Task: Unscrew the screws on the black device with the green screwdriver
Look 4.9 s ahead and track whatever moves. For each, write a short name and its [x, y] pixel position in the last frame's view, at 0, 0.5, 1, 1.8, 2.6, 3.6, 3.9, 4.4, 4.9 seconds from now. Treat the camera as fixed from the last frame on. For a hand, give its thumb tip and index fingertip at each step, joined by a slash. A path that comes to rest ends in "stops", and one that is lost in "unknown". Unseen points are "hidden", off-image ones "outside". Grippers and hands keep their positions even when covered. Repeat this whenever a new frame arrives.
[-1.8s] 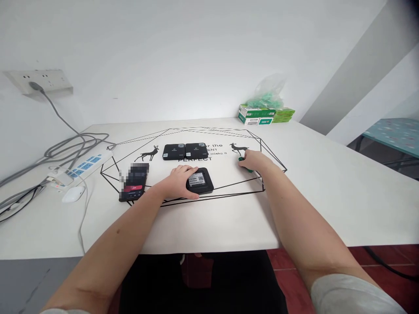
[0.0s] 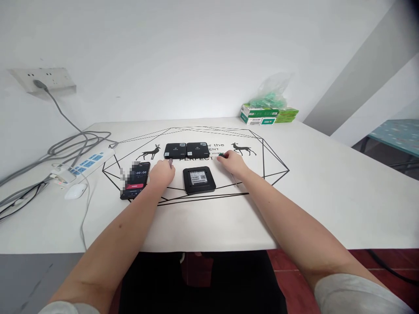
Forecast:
green and black screwdriver: [223, 156] [224, 159] [219, 151] [214, 155] stops
small blue and red screwdriver: [170, 162] [167, 165] [163, 168] stops
left hand: [171, 166]/[169, 167] [177, 160]/[172, 156] [206, 196]/[206, 169] [209, 199]/[211, 173] stops
right hand: [218, 157]/[223, 158] [220, 163]/[223, 161] [216, 140]/[221, 135] [210, 153]/[213, 141] [212, 151]/[210, 144] [213, 151]/[212, 139] [209, 153]/[211, 141] [213, 153]/[212, 141] [216, 152]/[212, 140]

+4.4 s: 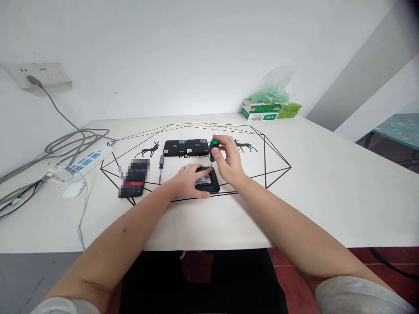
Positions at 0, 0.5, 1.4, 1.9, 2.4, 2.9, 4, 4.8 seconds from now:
right hand: [213, 150]/[211, 138] [215, 149]/[211, 137] [206, 152]/[209, 132] [207, 152]/[208, 133] [203, 155]/[206, 136] [211, 152]/[210, 135] stops

